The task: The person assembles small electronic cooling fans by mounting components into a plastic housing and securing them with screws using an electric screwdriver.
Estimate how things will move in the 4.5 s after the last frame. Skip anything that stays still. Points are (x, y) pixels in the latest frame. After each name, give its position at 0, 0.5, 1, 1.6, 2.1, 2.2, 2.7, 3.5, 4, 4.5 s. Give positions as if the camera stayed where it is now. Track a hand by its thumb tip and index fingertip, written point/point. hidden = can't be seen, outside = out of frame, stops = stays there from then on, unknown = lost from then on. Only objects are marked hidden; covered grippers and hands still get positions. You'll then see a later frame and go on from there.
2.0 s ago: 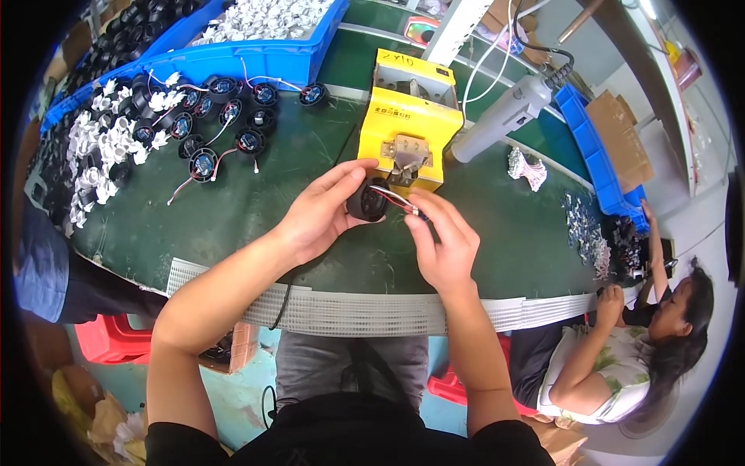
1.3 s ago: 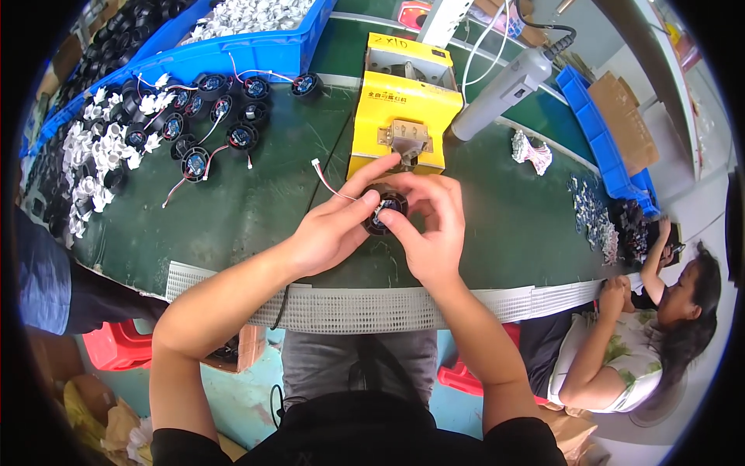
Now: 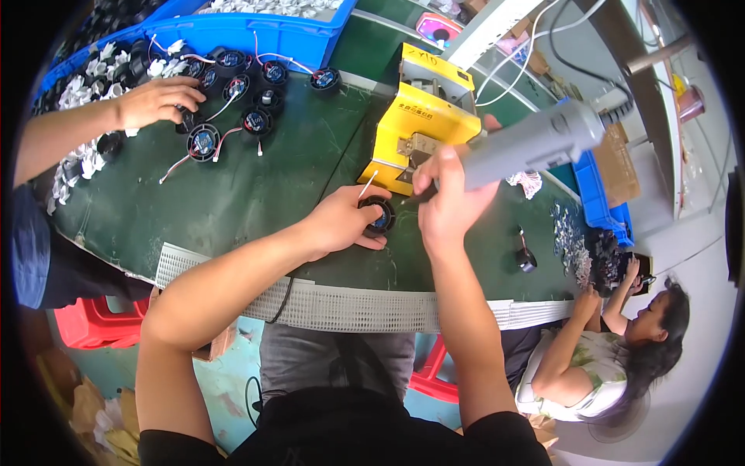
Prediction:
grey electric screwdriver: (518, 148) (493, 165) (473, 174) (538, 142) stops
black round fan housing with wired board: (375, 217) (377, 214) (369, 218) (247, 129) stops
black round fan housing with wired board: (526, 260) (526, 260) (526, 260) (490, 259) (406, 252) (401, 241) (391, 220) (389, 232) (397, 206) (399, 214)
left hand: (380, 210)/(389, 202) (381, 208)/(392, 206) (378, 204)/(387, 201) (393, 242)/(415, 186) (397, 271)/(428, 238) (395, 261)/(426, 226) (389, 190)/(410, 196) (388, 193)/(407, 210) (386, 184)/(409, 179) (390, 200)/(414, 184)
right hand: (444, 148)/(479, 117) (415, 173)/(452, 136) (386, 194)/(416, 151) (488, 260)/(511, 233) (434, 231)/(444, 229) (428, 228)/(431, 215) (415, 221)/(416, 222) (400, 227)/(411, 231) (423, 217)/(428, 203) (401, 219)/(410, 201)

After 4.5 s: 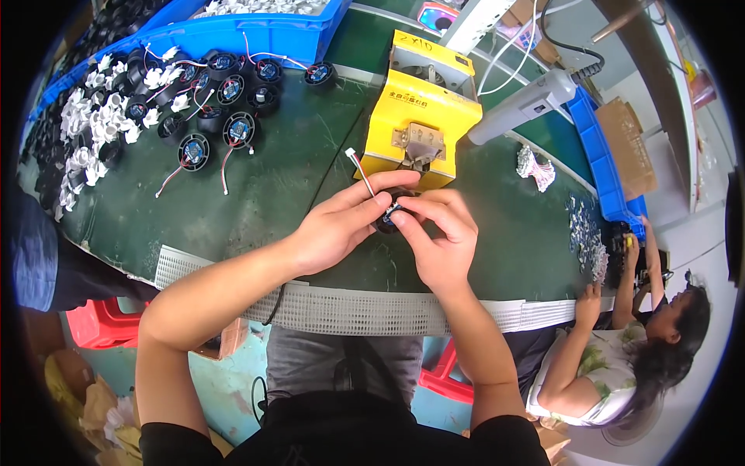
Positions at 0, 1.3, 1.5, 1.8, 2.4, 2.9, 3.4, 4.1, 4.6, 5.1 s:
grey electric screwdriver: (521, 107) (523, 97) (530, 145) (504, 160) (487, 171) (504, 151) (469, 127) (527, 106) stops
black round fan housing with wired board: (392, 211) (376, 217) (377, 216) (378, 215) (374, 216) (329, 167) (293, 139) (253, 108) stops
black round fan housing with wired board: hidden hidden hidden hidden hidden hidden (556, 253) (502, 272) (374, 216) (385, 181)
left hand: (383, 196)/(411, 178) (383, 213)/(395, 205) (382, 209)/(393, 201) (381, 207)/(394, 201) (383, 206)/(394, 205) (336, 171)/(339, 156) (284, 128)/(274, 99) (355, 174)/(351, 164) (378, 213)/(397, 196) (345, 197)/(375, 151)
right hand: (399, 215)/(406, 197) (455, 94)/(472, 80) (456, 133)/(481, 107) (430, 155)/(446, 131) (403, 174)/(423, 144) (437, 169)/(454, 126) (402, 165)/(431, 133) (480, 263)/(497, 224) (348, 237)/(331, 204) (403, 171)/(412, 161)

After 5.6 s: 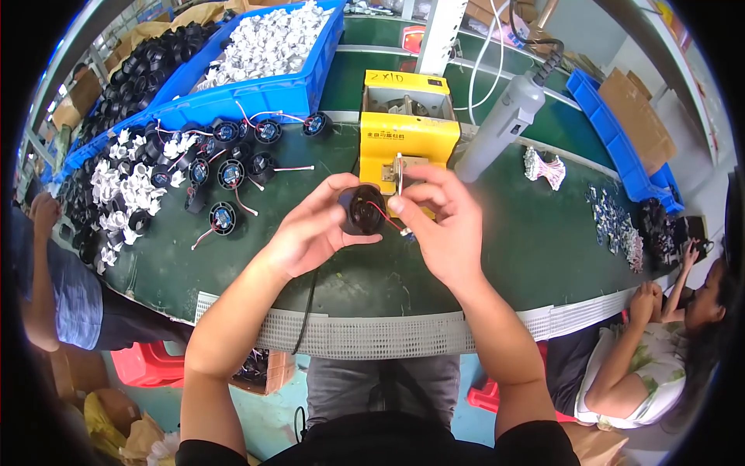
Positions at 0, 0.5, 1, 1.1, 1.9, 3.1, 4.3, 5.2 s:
grey electric screwdriver: (501, 126) (501, 126) (501, 126) (501, 126) (501, 126) (486, 101) (473, 162) (445, 166)
black round fan housing with wired board: (362, 210) (368, 224) (356, 208) (353, 204) (354, 220) (383, 238) (387, 234) (357, 221)
left hand: (338, 205)/(360, 180) (353, 206)/(373, 191) (325, 188)/(345, 176) (322, 187)/(340, 175) (333, 217)/(364, 177) (383, 233)/(394, 224) (384, 230)/(398, 223) (355, 223)/(366, 215)
right hand: (393, 203)/(399, 185) (385, 225)/(399, 229) (406, 208)/(401, 191) (402, 206)/(400, 190) (362, 233)/(364, 211) (426, 116)/(447, 96) (403, 181)/(428, 139) (417, 211)/(442, 157)

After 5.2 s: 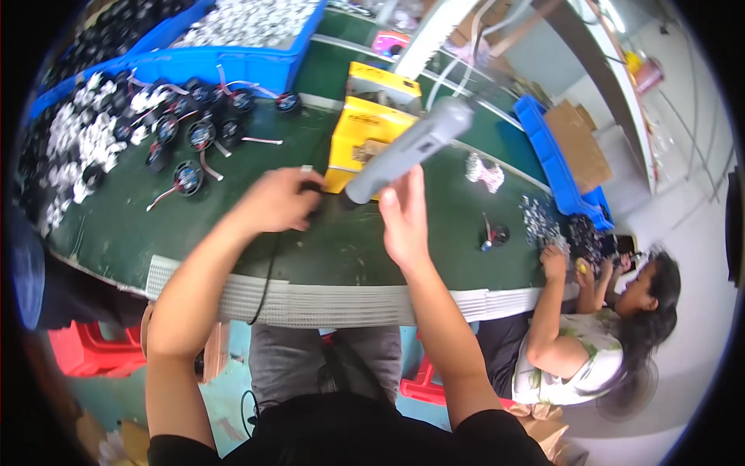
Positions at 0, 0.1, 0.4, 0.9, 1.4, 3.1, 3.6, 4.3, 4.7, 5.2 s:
grey electric screwdriver: (410, 151) (458, 119) stops
black round fan housing with wired board: (310, 198) (275, 165) (211, 105) stops
black round fan housing with wired board: (497, 235) (497, 235) (496, 229) (373, 238) (336, 192) (356, 188) (351, 178) (353, 194) (361, 198) (348, 207)
left hand: (313, 197)/(322, 192) (277, 171)/(281, 159) (251, 129)/(237, 88) (366, 267)/(392, 206) (344, 221)/(350, 164) (318, 178)/(340, 168) (311, 171)/(335, 159) (332, 198)/(357, 169) (341, 205)/(356, 161) (346, 205)/(355, 185)
right hand: (384, 185)/(405, 145) (420, 188)/(438, 161) (478, 225)/(498, 214) (398, 210)/(377, 199) (359, 209)/(361, 194) (355, 205)/(364, 178) (367, 201)/(373, 178) (345, 214)/(351, 197) (343, 211)/(359, 182) (359, 196)/(359, 186)

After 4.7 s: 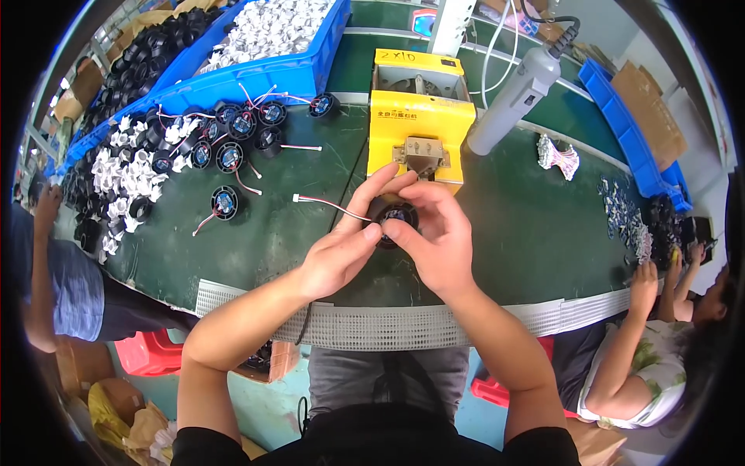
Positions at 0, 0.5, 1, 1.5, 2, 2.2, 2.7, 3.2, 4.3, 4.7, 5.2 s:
grey electric screwdriver: (514, 101) (514, 101) (521, 93) (489, 81) (489, 143) (470, 146) (441, 155) (440, 151) (508, 97) stops
black round fan housing with wired board: (392, 220) (390, 225) (394, 234) (389, 229) (389, 227) (389, 226) (388, 226) (363, 223) (255, 168) stops
black round fan housing with wired board: hidden (607, 237) (607, 237) (607, 237) (607, 237) (607, 237) (607, 237) (607, 237) (410, 230) (402, 228) (386, 218)
left hand: (377, 225)/(395, 167) (392, 218)/(404, 192) (398, 231)/(407, 214) (393, 224)/(397, 212) (393, 221)/(404, 212) (393, 220)/(404, 213) (393, 218)/(401, 213) (359, 214)/(369, 204) (396, 256)/(422, 203) (385, 240)/(410, 195) (364, 198)/(395, 189)
right hand: (386, 227)/(402, 192) (408, 205)/(407, 193) (489, 121)/(519, 97) (432, 91)/(453, 75) (438, 150)/(459, 115) (416, 162)/(440, 123) (394, 174)/(413, 139) (397, 203)/(416, 155) (404, 249)/(428, 175) (427, 212)/(419, 196) (424, 226)/(420, 231)

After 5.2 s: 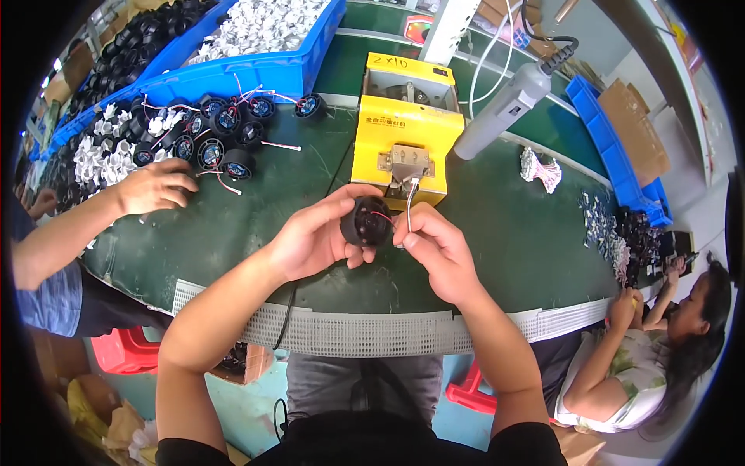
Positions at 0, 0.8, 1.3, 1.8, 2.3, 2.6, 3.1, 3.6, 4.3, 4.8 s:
grey electric screwdriver: (503, 111) (503, 111) (503, 111) (503, 111) (503, 111) (506, 113) (487, 90) (450, 167) (450, 176) (435, 177)
black round fan housing with wired board: (367, 223) (372, 240) (373, 220) (386, 230) (386, 233) (384, 237) (386, 231) stops
left hand: (347, 203)/(379, 195) (370, 216)/(388, 219) (353, 205)/(376, 190) (369, 227)/(397, 200) (386, 242)/(396, 207) (380, 233)/(386, 220) (378, 226)/(389, 219) (377, 223)/(390, 221) (379, 221)/(391, 223) (378, 216)/(391, 220)
right hand: (406, 234)/(403, 238) (392, 237)/(399, 227) (406, 240)/(415, 220) (387, 239)/(395, 227) (407, 222)/(415, 207) (465, 149)/(501, 121) (420, 113)/(453, 87) (391, 184)/(443, 134) (390, 187)/(433, 140) (368, 199)/(407, 150)

